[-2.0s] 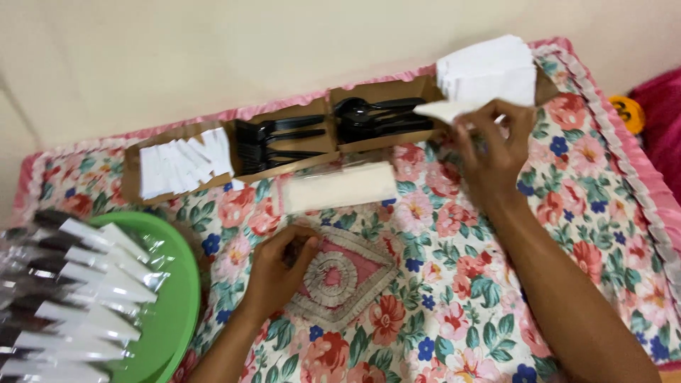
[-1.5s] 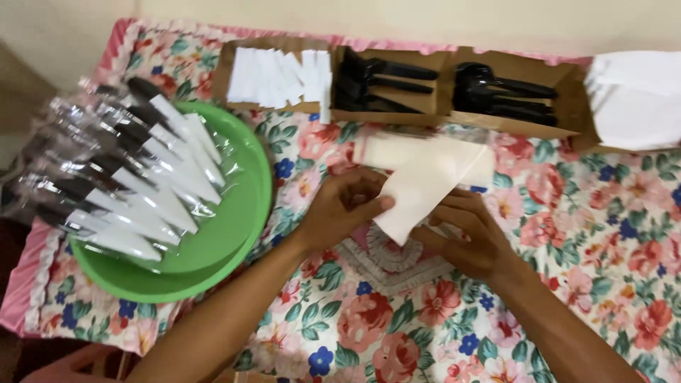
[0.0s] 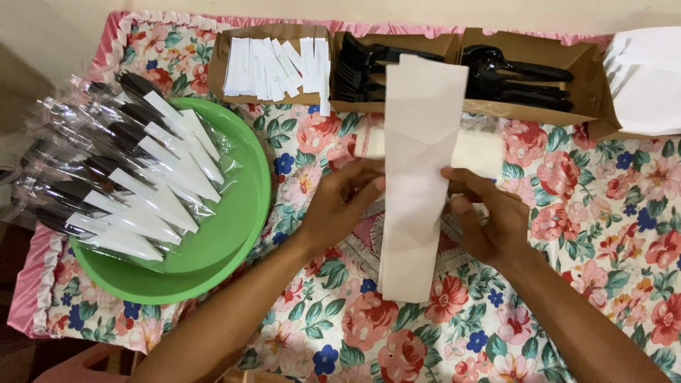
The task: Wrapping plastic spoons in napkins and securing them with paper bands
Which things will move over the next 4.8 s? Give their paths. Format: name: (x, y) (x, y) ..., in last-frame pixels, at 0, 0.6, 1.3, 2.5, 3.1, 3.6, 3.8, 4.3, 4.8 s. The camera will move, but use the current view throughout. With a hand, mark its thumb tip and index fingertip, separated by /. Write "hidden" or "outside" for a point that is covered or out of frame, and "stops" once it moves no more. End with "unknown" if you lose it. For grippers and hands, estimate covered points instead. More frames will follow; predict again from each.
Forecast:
white paper napkin: (418, 179) (403, 228) (416, 170) (413, 193) (409, 213) (412, 212) (404, 200) (405, 184) (405, 183)
left hand: (382, 184)/(386, 157) (397, 206)/(390, 199) (367, 170)/(363, 171) (362, 167)/(384, 182) (354, 165)/(373, 153) (376, 176)/(376, 150) (366, 166)/(365, 149) (361, 157)/(352, 132) (365, 168)/(349, 131)
right hand: (459, 194)/(451, 173) (422, 222)/(409, 198) (461, 176)/(459, 181) (466, 166)/(457, 178) (467, 161)/(464, 150) (466, 162)/(470, 143) (453, 172)/(458, 147) (448, 177)/(445, 181) (450, 174)/(445, 183)

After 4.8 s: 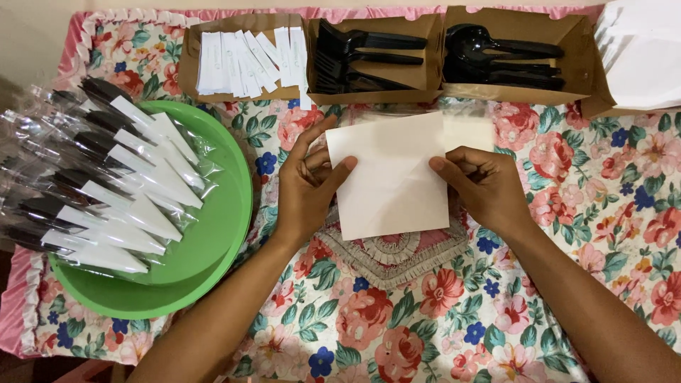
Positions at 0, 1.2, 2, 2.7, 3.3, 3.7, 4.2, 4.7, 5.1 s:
white paper napkin: (389, 177) (381, 168) (451, 150) (407, 204) (415, 183) (416, 184) (416, 189) (415, 192) (412, 193)
left hand: (348, 164)/(329, 126) (343, 154)/(313, 114) (362, 172)/(351, 132) (370, 208)/(374, 179) (388, 211)/(381, 206) (380, 190)/(369, 200) (381, 192)/(359, 210) (374, 197)/(382, 188) (383, 194)/(382, 169)
right hand: (435, 164)/(431, 175) (426, 186)/(430, 183) (461, 190)/(462, 144) (416, 288)/(402, 205) (441, 209)/(444, 187) (449, 195)/(453, 165) (451, 194)/(451, 168) (445, 203)/(446, 182) (439, 206)/(440, 197)

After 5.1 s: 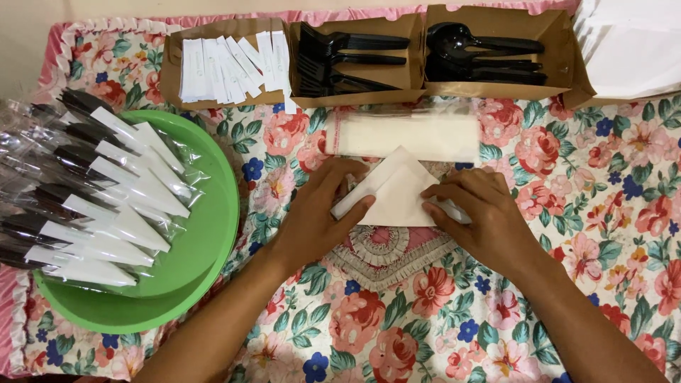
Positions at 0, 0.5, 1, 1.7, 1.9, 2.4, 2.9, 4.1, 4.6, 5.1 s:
white paper napkin: (399, 193) (394, 196) (398, 192) (406, 200) (404, 199) (403, 198) (403, 200) (402, 206) stops
black plastic spoon: hidden hidden hidden hidden hidden (472, 45) (463, 33) (387, 171) (390, 167) (392, 166)
left hand: (370, 195)/(368, 170) (372, 209)/(374, 185) (389, 233)/(388, 229) (368, 204)/(369, 198) (366, 201)/(367, 199) (365, 199)/(366, 198) (364, 201)/(365, 200) (378, 222)/(380, 216) stops
right hand: (428, 205)/(428, 195) (418, 217)/(415, 206) (414, 219)/(414, 212) (501, 77)/(491, 81) (490, 53)/(480, 39) (483, 59)/(477, 51) (476, 56)/(481, 44) (395, 205)/(390, 160) (400, 202)/(392, 156) (399, 201)/(395, 154)

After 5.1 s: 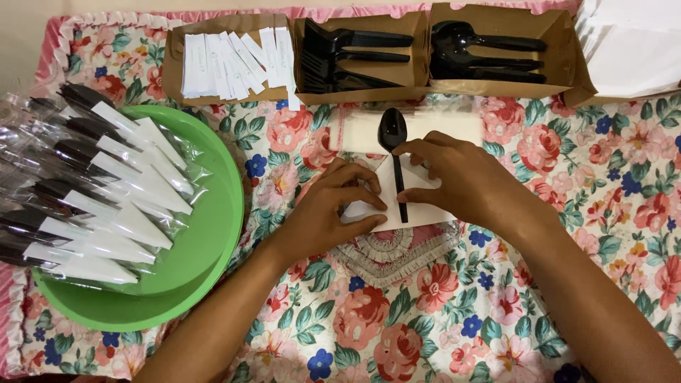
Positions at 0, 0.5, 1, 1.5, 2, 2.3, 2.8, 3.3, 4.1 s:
white paper napkin: (409, 202) (408, 202) (408, 198) (399, 198) (406, 199) (401, 206) (394, 205) (395, 207) (388, 206)
black plastic fork: hidden hidden hidden (344, 66) (360, 71) (393, 153) (396, 165) stops
left hand: (384, 217)/(384, 213) (384, 218)/(383, 213) (376, 207)/(374, 202) (374, 206)/(369, 200) (376, 206)/(373, 202) (376, 204)/(374, 201) (376, 202)/(374, 199) (374, 198)/(373, 197) (356, 173)/(370, 156)
right hand: (405, 197)/(400, 151) (407, 196)/(399, 151) (362, 77)/(359, 79) (355, 66)/(351, 64) (369, 99)/(373, 100) (386, 173)/(406, 172) (390, 182)/(403, 184) (390, 180)/(404, 183) (398, 183)/(394, 172)

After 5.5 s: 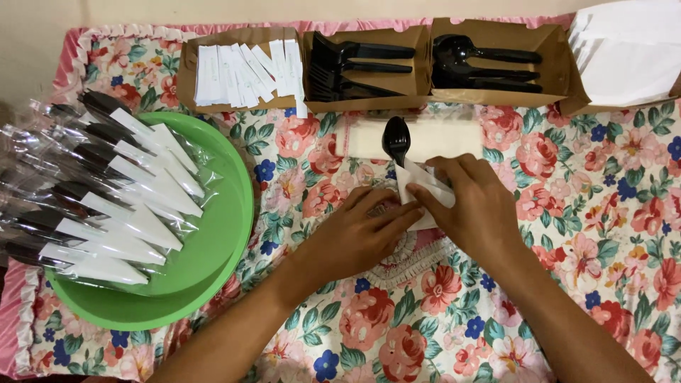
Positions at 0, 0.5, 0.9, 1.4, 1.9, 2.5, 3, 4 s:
white paper napkin: (419, 194) (422, 195) (422, 193) (421, 196) (402, 204) (392, 195) (406, 227) (408, 224)
black plastic spoon: (401, 164) (404, 164) (404, 163) (406, 154) (377, 170) (360, 164) (387, 183) (386, 170)
black plastic fork: (401, 164) (404, 164) (404, 163) (406, 154) (377, 170) (360, 162) (387, 183) (386, 170)
left hand: (400, 227)/(421, 210) (400, 227)/(417, 211) (396, 224)/(414, 209) (396, 220)/(408, 198) (382, 194)/(379, 193) (374, 188)/(362, 180) (390, 210)/(390, 193) (389, 208)/(383, 177)
right hand: (416, 187)/(432, 167) (416, 193)/(441, 177) (415, 190)/(429, 173) (413, 188)/(415, 177) (399, 205)/(406, 183) (402, 200)/(403, 184) (418, 186)/(407, 177) (432, 171)/(412, 168)

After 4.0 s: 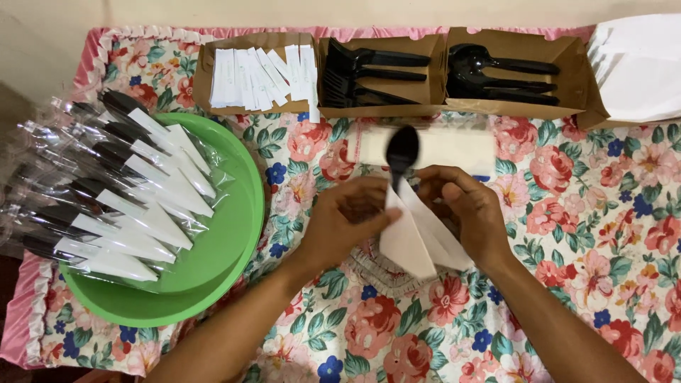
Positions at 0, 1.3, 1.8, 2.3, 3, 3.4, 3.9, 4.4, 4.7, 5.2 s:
white paper napkin: (417, 234) (405, 187) (406, 185) (401, 184) (398, 174) (391, 183) (390, 186) (394, 178) (385, 186) (369, 191)
black plastic spoon: (397, 179) (345, 164) (342, 168) (337, 175) (331, 182) (327, 187) stops
black plastic fork: (397, 179) (345, 163) (342, 167) (337, 174) (331, 181) (327, 187) stops
left hand: (400, 217)/(394, 185) (374, 188)/(362, 171) (387, 195)/(367, 185) (372, 187)/(358, 194) (378, 181)/(366, 178) (371, 183)/(361, 180) (375, 186)/(365, 183) (379, 187)/(364, 183) (374, 183)/(361, 184) (363, 177)/(357, 179)
right hand: (444, 182)/(423, 177) (406, 214)/(419, 221) (407, 209)/(416, 218) (412, 204)/(411, 212) (407, 202)/(413, 207) (404, 204)/(421, 201) (399, 210)/(416, 204) (409, 204)/(422, 197) (396, 215)/(409, 206) (397, 219)/(398, 213)

